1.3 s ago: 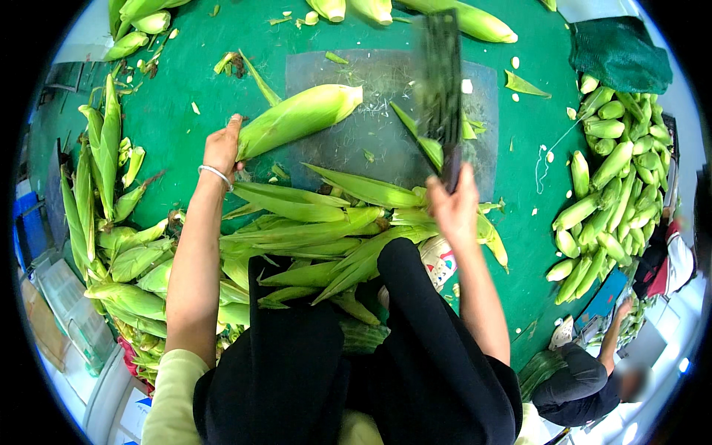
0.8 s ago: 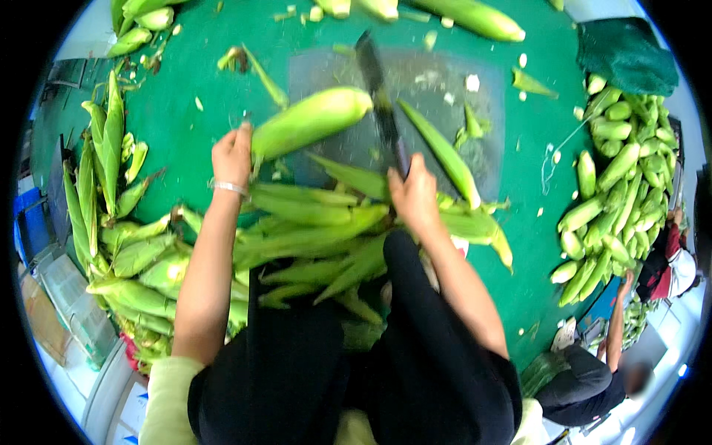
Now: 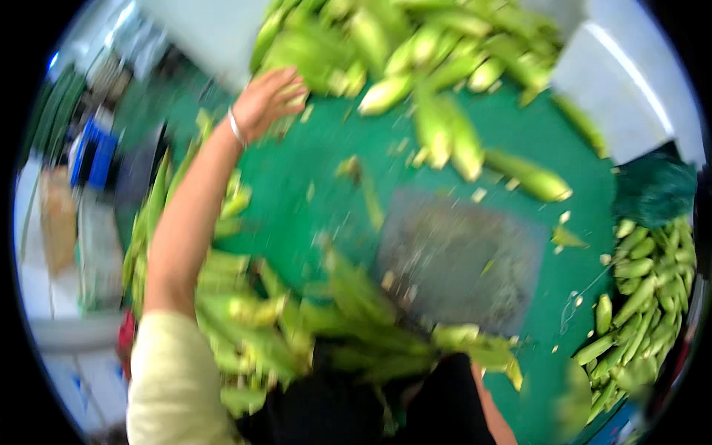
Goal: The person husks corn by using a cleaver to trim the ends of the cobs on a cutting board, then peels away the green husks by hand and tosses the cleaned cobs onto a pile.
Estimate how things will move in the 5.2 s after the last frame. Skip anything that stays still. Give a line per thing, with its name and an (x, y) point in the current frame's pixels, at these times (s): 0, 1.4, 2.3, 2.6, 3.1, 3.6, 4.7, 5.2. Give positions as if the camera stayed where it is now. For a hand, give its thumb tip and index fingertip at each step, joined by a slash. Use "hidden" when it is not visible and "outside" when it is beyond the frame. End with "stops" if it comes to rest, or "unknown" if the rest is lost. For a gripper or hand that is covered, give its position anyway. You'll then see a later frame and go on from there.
black cleaver: (406, 317) (472, 330) (505, 281) (532, 275) (482, 284) (530, 298) (486, 280) (501, 292)
green ear of corn: hidden (407, 252) (452, 267) (446, 270) (389, 248) (414, 251) (449, 278) (425, 55)
left hand: (288, 70)/(296, 71) (395, 261)/(390, 264) (397, 276)/(398, 250) (392, 280)/(393, 253) (335, 259)/(337, 281) (381, 241)/(411, 217) (407, 282)/(438, 257) (380, 47)/(420, 59)
right hand: (453, 358)/(459, 354) (473, 384)/(483, 376) (494, 338)/(489, 352) (502, 323)/(490, 333) (474, 333)/(461, 350) (518, 358)/(494, 373) (481, 322)/(470, 338) (494, 341)/(481, 358)

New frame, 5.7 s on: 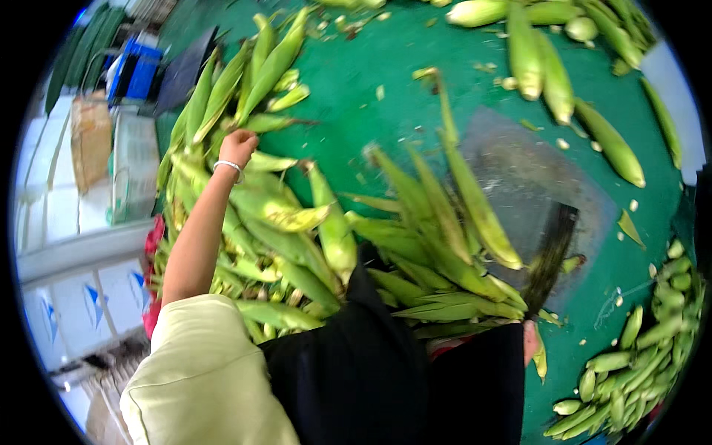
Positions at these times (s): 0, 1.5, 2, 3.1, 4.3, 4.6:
black cleaver: (551, 258) (469, 282) (638, 279) (584, 249) (558, 197) (547, 225)
green ear of corn: hidden (436, 150) (521, 197) (488, 182) (490, 174) (477, 169)
left hand: (254, 140)/(254, 138) (363, 178)/(360, 169) (454, 193)/(465, 164) (435, 175)/(432, 150) (449, 137)/(426, 166) (455, 96)/(433, 73)
right hand: (528, 319)/(517, 325) (485, 352)/(492, 345) (589, 344)/(571, 344) (551, 327)/(536, 333) (545, 248)/(528, 266) (529, 280)/(507, 298)

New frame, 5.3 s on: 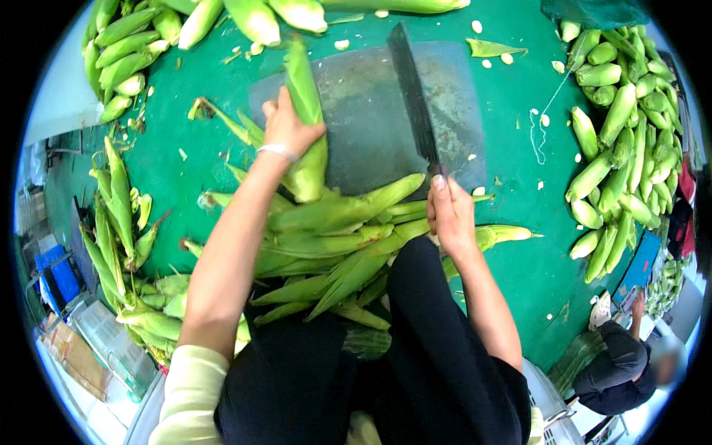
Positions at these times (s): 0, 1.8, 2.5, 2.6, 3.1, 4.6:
black cleaver: (415, 98) (409, 135) (368, 148) (393, 148) (396, 146) (377, 100)
green ear of corn: (305, 125) (271, 224) hidden hidden hidden hidden
green ear of corn: (196, 294) (196, 294) (196, 294) (196, 294) (199, 297) (294, 145)
left hand: (318, 130)/(281, 86) (238, 185)/(299, 198) (146, 226)/(150, 219) (154, 268)/(152, 265) (199, 315)/(187, 284) (241, 176)/(255, 192)
right hand: (434, 179)/(434, 202) (426, 187)/(433, 191) (414, 224)/(427, 223) (433, 219)/(440, 221) (440, 218)/(443, 226) (402, 156)/(405, 182)

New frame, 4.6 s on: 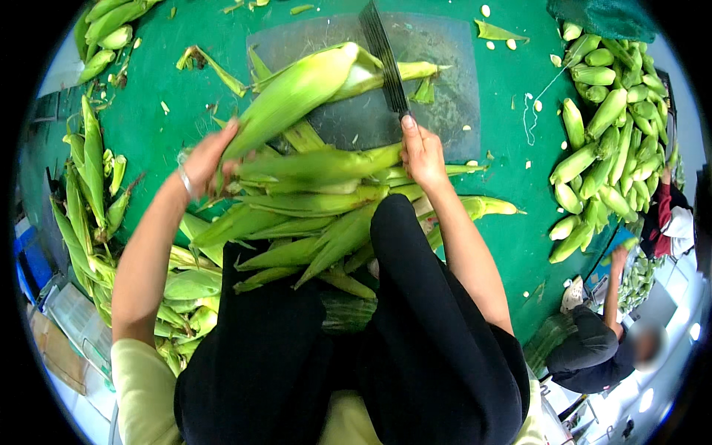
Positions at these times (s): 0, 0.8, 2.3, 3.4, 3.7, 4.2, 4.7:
black cleaver: (385, 61) (445, 103) (402, 74) (410, 111) (405, 106) (410, 63) (608, 98)
green ear of corn: (291, 97) (343, 60) (309, 120) hidden hidden hidden hidden
green ear of corn: hidden hidden hidden (137, 287) (139, 291) (331, 92) (325, 93)
left hand: (231, 126)/(242, 146) (300, 19)/outside (285, 97)/(317, 119) (158, 285)/(141, 290) (145, 288)/(152, 291) (292, 131)/(295, 72) (265, 134)/(247, 104)
right hand: (405, 119)/(402, 147) (452, 167)/(461, 179) (425, 148)/(423, 167) (451, 184)/(450, 198) (443, 182)/(441, 191) (434, 147)/(433, 164) (522, 140)/(484, 147)

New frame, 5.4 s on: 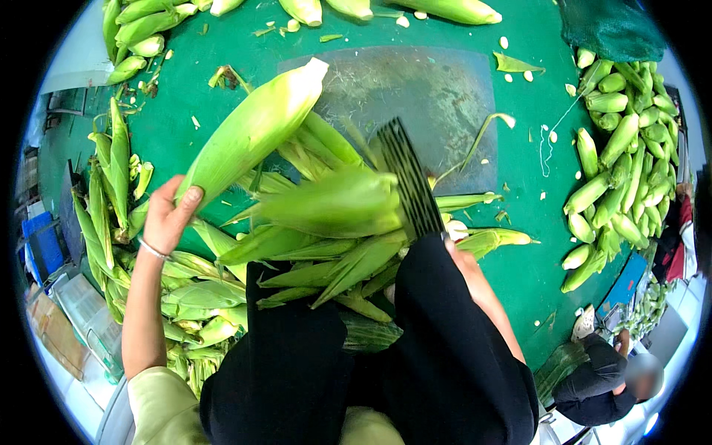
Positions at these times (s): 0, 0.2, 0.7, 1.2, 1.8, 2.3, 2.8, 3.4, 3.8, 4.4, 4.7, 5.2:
black cleaver: (411, 181) (444, 151) (425, 105) (420, 159) (417, 110) (416, 108) (383, 181) (401, 181) (438, 149) (440, 168) (472, 108) (328, 219)
green ear of corn: (254, 128) (295, 121) (355, 126) (346, 97) (342, 146) (315, 152) (183, 26) hidden hidden hidden hidden hidden
green ear of corn: (175, 269) (175, 269) (175, 269) (175, 269) (175, 269) (175, 269) (175, 269) (175, 269) (199, 265) (169, 247) (131, 262) (165, 74)
left hand: (200, 188)/(202, 193) (242, 158)/(223, 140) (309, 157)/(287, 126) (357, 95)/(314, 100) (329, 150)/(344, 129) (303, 137)/(331, 149) (139, 29)/(187, 16) (136, 261)/(137, 260) (175, 253)/(161, 269) (145, 263)/(139, 231) (107, 293)/(89, 270) (125, 154)/(115, 139)
right hand: (441, 237)/(437, 259) (460, 233)/(455, 254) (441, 166)/(436, 186) (425, 222)/(413, 239) (439, 170)/(436, 192) (435, 163)/(428, 194) (429, 223)/(444, 220) (457, 227)/(469, 227) (478, 214)/(494, 219) (483, 235)/(494, 238) (479, 166)/(486, 182) (386, 268)/(409, 260)

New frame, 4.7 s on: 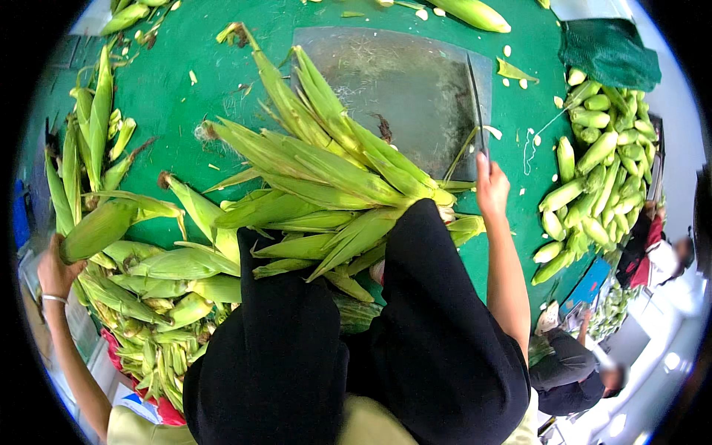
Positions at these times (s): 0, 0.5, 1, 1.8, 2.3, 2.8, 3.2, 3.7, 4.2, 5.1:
black cleaver: (477, 106) (327, 191) (447, 101) (435, 122) (485, 139) (436, 111) (406, 90) (429, 115) (475, 95) (446, 142)
green ear of corn: (102, 226) (187, 11) (373, 101) (340, 140) (276, 87) (331, 135) (336, 123) (289, 122) (340, 93) (361, 71)
cut corn stalk end with husk: hidden hidden hidden (437, 128) (459, 136) (505, 152) stops
left hand: (74, 261)/(58, 234) (121, 92)/(111, 76) (339, 125)/(308, 98) (312, 130)/(311, 162) (212, 140)/(207, 97) (274, 171)/(265, 155) (282, 160)/(284, 123) (211, 169)/(219, 110) (302, 119)/(294, 95) (355, 107)/(344, 58)
right hand: (477, 159)/(479, 175) (383, 245)/(403, 240) (457, 162)/(447, 187) (443, 179)/(432, 201) (478, 196)/(464, 211) (444, 169)/(441, 187) (429, 171)/(428, 182) (435, 176)/(425, 194) (472, 169)/(461, 176) (460, 198)/(461, 207)

